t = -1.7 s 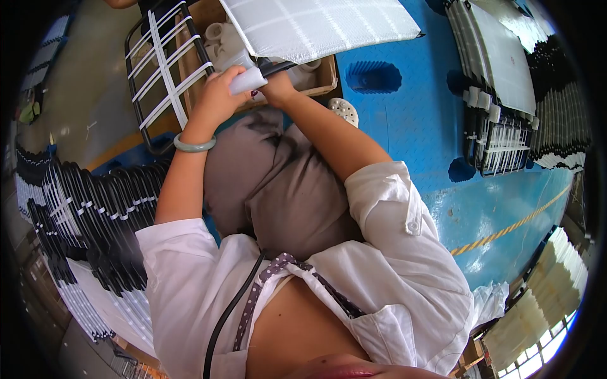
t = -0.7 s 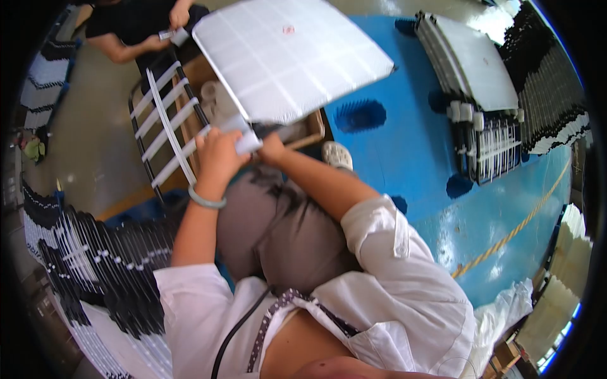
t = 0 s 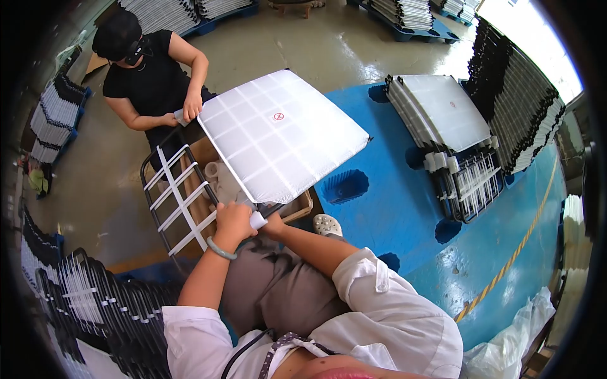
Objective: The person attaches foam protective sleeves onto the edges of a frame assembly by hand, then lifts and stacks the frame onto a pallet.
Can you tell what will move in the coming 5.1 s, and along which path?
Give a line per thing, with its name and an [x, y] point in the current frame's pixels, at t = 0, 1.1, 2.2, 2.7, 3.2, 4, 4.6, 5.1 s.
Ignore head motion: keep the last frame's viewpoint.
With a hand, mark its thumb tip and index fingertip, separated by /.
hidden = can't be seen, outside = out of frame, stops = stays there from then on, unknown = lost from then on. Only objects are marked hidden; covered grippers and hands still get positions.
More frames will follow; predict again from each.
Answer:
black chair frame with white fabric panel and straps: [242, 156] [232, 163] [233, 162] [230, 167] [232, 166] [231, 166] [241, 159] [244, 159]
small roll of clear wrapping film: [256, 221] [254, 222] [252, 226] [250, 223] [255, 226] [253, 228] [260, 235] [256, 242]
white foam sleeve: [245, 201] [241, 209] [246, 209] hidden hidden hidden hidden [257, 227]
left hand: [255, 233]/[247, 219] [251, 231]/[245, 222] [250, 226]/[240, 205] [246, 231]/[244, 214] [250, 237]/[246, 218] [251, 243]/[243, 222] [259, 250]/[256, 223] [257, 243]/[250, 229]
right hand: [253, 217]/[252, 209] [253, 217]/[250, 212] [251, 218]/[246, 209] [251, 219]/[248, 215] [254, 217]/[251, 211] [262, 231]/[263, 234] [259, 218]/[256, 239] [258, 235]/[256, 235]

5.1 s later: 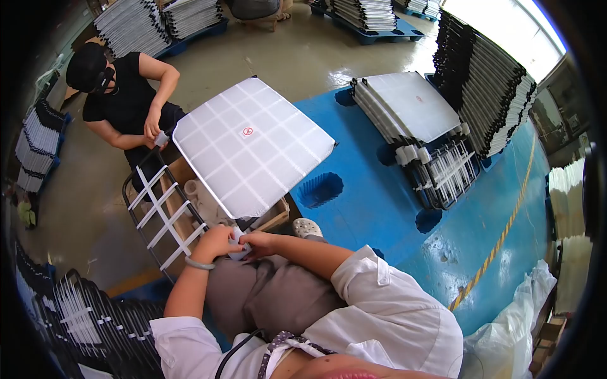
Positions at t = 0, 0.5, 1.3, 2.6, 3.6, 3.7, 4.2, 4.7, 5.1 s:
small roll of clear wrapping film: [238, 249] [238, 250] [243, 252] hidden [365, 234] stops
left hand: [238, 249]/[230, 237] [235, 237]/[234, 234] [239, 236]/[233, 225] [243, 235]/[231, 223] [249, 290]/[231, 273] [263, 289]/[242, 274] [252, 283]/[237, 264] [250, 286]/[227, 269] [242, 286]/[224, 268]
right hand: [239, 242]/[237, 243] [234, 243]/[234, 245] [234, 245]/[237, 242] [261, 245]/[268, 240] [360, 236]/[373, 230] [363, 240]/[377, 235] [343, 256]/[345, 252] [215, 348]/[211, 351] [220, 310]/[217, 310]

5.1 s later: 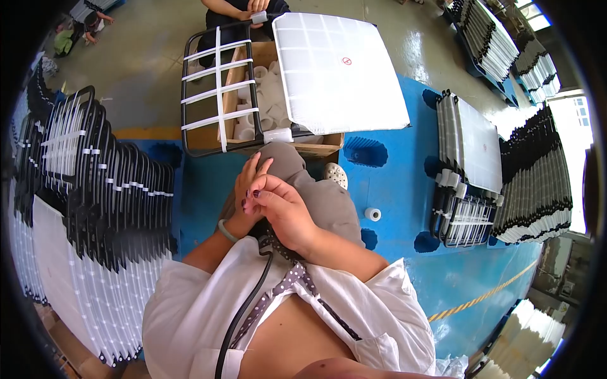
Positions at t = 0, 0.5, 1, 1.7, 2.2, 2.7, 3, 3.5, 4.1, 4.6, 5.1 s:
left hand: [270, 185]/[265, 158] [271, 183]/[274, 161] [273, 187]/[265, 159] [275, 189]/[272, 161] [269, 184]/[272, 161] [269, 186]/[270, 161] [270, 185]/[269, 160] [266, 182]/[270, 159] [195, 157]/[188, 156] [185, 130]/[187, 131] [188, 133]/[193, 137]

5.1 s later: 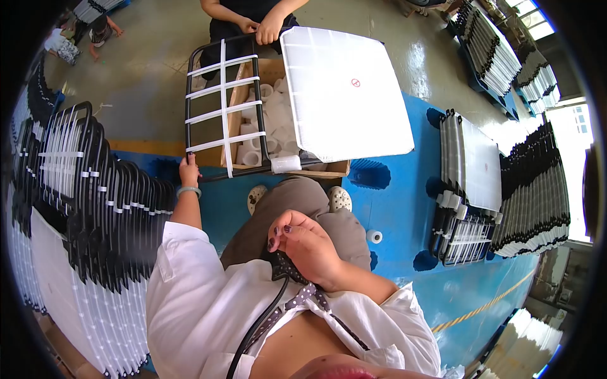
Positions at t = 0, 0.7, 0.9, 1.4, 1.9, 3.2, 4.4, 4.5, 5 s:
black chair frame with white fabric panel and straps: [300, 97] [299, 97] [299, 97] [299, 101] [298, 99] [323, 114] [350, 124] [353, 141] [374, 185]
white foam sleeve: [285, 164] [287, 163] [288, 162] [290, 161] [295, 158] [376, 174] [402, 210] [415, 211] [447, 228]
left hand: [191, 153]/[195, 157] [186, 153]/[193, 160] [187, 154]/[190, 163] [189, 156]/[192, 160] [194, 160]/[192, 164] [283, 176]/[281, 203] [242, 136]/[254, 139] [254, 114]/[275, 119] [302, 126]/[317, 137]
right hand: [286, 229]/[282, 232] [284, 230]/[280, 232] [291, 227]/[285, 236] [281, 229]/[277, 241] [285, 245]/[281, 253] [290, 274]/[293, 266] [402, 251]/[413, 242] [418, 267]/[428, 259] [430, 295]/[435, 294]

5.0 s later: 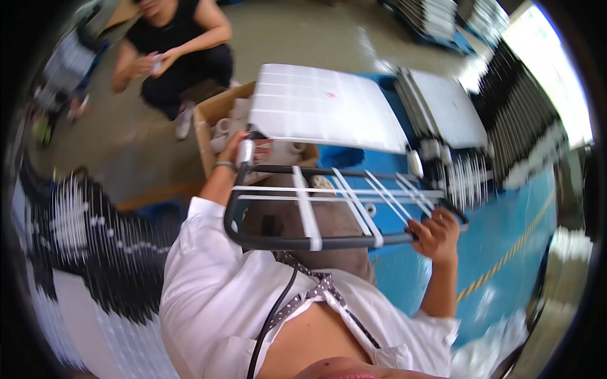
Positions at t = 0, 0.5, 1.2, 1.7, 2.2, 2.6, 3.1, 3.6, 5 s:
black chair frame with white fabric panel and straps: [332, 156] [377, 188] [364, 183] [380, 180] [403, 156] [444, 142] [470, 141] [465, 141] [455, 148]
white foam sleeve: [414, 164] [451, 186] [414, 196] [407, 202] [457, 149] hidden hidden hidden hidden
left hand: [245, 130]/[264, 135] [272, 158]/[290, 146] [296, 152]/[308, 147] [336, 146]/[338, 147] [354, 157]/[360, 131] [427, 153]/[435, 134] [443, 134]/[442, 134] [342, 141]/[343, 139] [346, 174]/[349, 170]
right hand: [410, 227]/[413, 222] [457, 237]/[464, 235] [424, 253]/[397, 241] [409, 271]/[403, 265] [425, 269]/[425, 264] [436, 240]/[429, 243] [474, 201]/[470, 201] [470, 199]/[467, 199] [457, 211]/[463, 215]

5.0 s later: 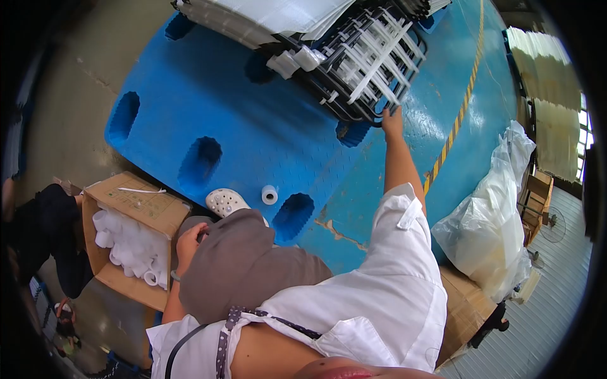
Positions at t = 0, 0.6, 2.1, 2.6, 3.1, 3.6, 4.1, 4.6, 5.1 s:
black chair frame with white fabric panel and straps: [327, 24] [325, 23] [322, 12] [318, 13] [305, 14] [305, 2] [304, 1] outside outside
left hand: [205, 235]/[204, 224] [198, 242]/[195, 230] [197, 227]/[197, 217] [196, 227]/[195, 217] [187, 249]/[184, 239] [192, 249]/[190, 240] [189, 238]/[187, 230] [189, 229]/[188, 221] [188, 232]/[187, 223]
right hand: [383, 107]/[395, 105] [388, 113]/[390, 110] [327, 87]/[334, 72] [324, 87]/[314, 65] [336, 98]/[329, 83] [311, 72]/[310, 59] [315, 85]/[311, 72] [289, 67]/[303, 60] [307, 61]/[310, 52]

